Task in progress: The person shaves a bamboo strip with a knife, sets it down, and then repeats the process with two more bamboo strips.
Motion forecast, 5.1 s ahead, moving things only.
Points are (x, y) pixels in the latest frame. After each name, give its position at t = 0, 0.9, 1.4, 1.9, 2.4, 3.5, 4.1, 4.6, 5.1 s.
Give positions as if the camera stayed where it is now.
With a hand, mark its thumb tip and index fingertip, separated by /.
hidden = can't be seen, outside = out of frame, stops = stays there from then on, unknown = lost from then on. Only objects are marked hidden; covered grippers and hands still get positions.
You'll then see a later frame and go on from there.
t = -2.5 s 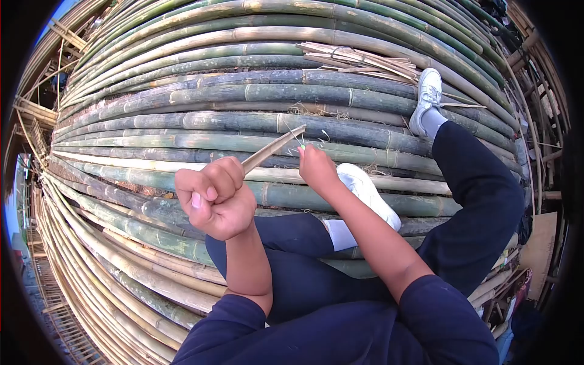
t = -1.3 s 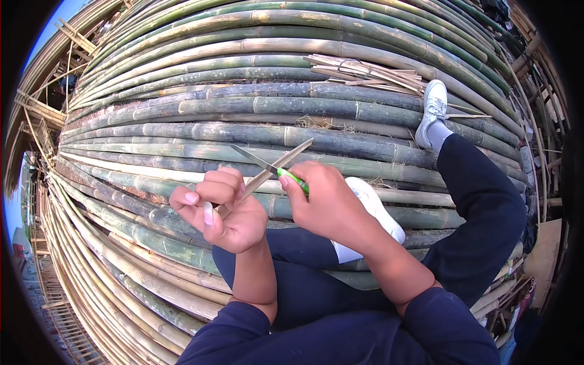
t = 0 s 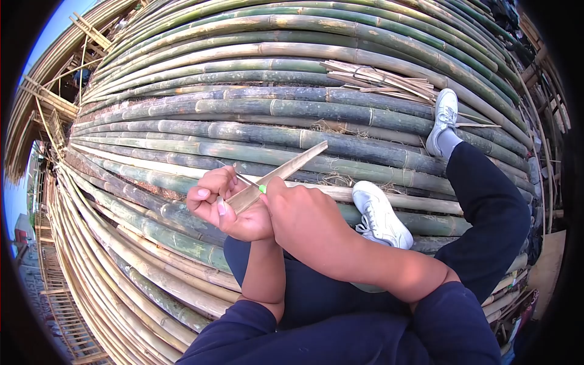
flat pale bamboo strip: (274, 177) (286, 173) (284, 172) (271, 182) (269, 176) (284, 170) (289, 171) (290, 166) (290, 164)
green-handled knife: (258, 187) (289, 177) (292, 169) (298, 159) (300, 159) (308, 160) (288, 168) (292, 164) (307, 158)
left hand: (220, 202)/(206, 192) (239, 199)/(244, 196) (229, 199)/(235, 198) (211, 200)/(216, 196) (209, 195)/(214, 193) (238, 204)/(252, 206) stops
right hand: (270, 203)/(286, 202) (299, 185)/(311, 190) (293, 182)/(303, 185) (300, 165)/(308, 167) (306, 167)/(313, 170) (305, 168)/(307, 177) (290, 166)/(305, 200) (297, 164)/(307, 192) (309, 159)/(316, 186)

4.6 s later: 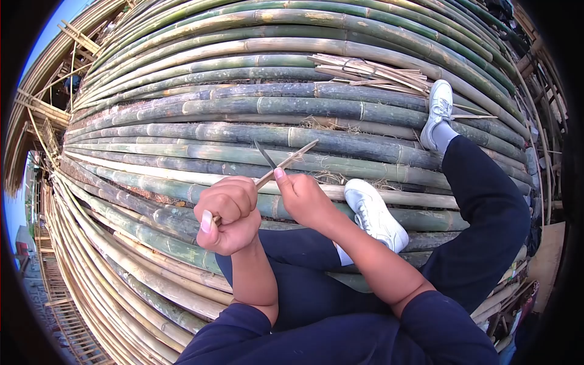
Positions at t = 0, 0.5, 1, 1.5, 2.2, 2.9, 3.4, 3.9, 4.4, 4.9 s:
flat pale bamboo strip: (266, 179) (266, 177) (250, 174) (244, 177) (248, 178) (247, 173) (248, 173) (239, 173) stops
green-handled knife: (276, 169) (292, 160) (280, 160) (264, 166) (276, 157) (283, 156) (309, 171) (287, 156) (272, 157) (304, 148)
left hand: (216, 222)/(231, 221) (214, 221)/(230, 220) (178, 206)/(205, 210) (169, 204)/(195, 207) (179, 207)/(204, 211) (174, 203)/(198, 207) (182, 206)/(203, 208) (168, 199)/(189, 201) (161, 195)/(182, 199) (167, 200)/(187, 201)
right hand: (279, 170)/(293, 197) (294, 162)/(303, 190) (280, 162)/(296, 187) (273, 163)/(287, 190) (285, 155)/(300, 179) (288, 157)/(299, 176) (308, 168)/(313, 185) (288, 157)/(297, 176) (281, 156)/(291, 174) (298, 151)/(305, 169)

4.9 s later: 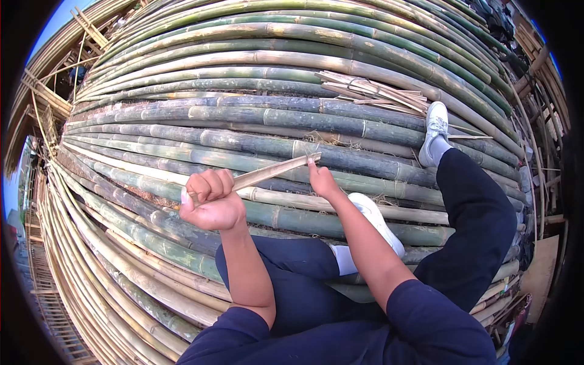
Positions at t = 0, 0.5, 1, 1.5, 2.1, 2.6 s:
green-handled knife: (309, 161) (309, 159) (307, 158) (324, 164) (315, 157) (317, 158)
left hand: (183, 195)/(202, 199) (185, 193)/(205, 199) (187, 195)/(211, 201) (187, 194)/(208, 200) (174, 188)/(194, 194) (175, 188)/(196, 194)
right hand: (304, 163)/(309, 181) (310, 159)/(315, 181) (310, 160)/(314, 177) (324, 161)/(324, 181) (313, 158)/(315, 172) (319, 160)/(320, 176)

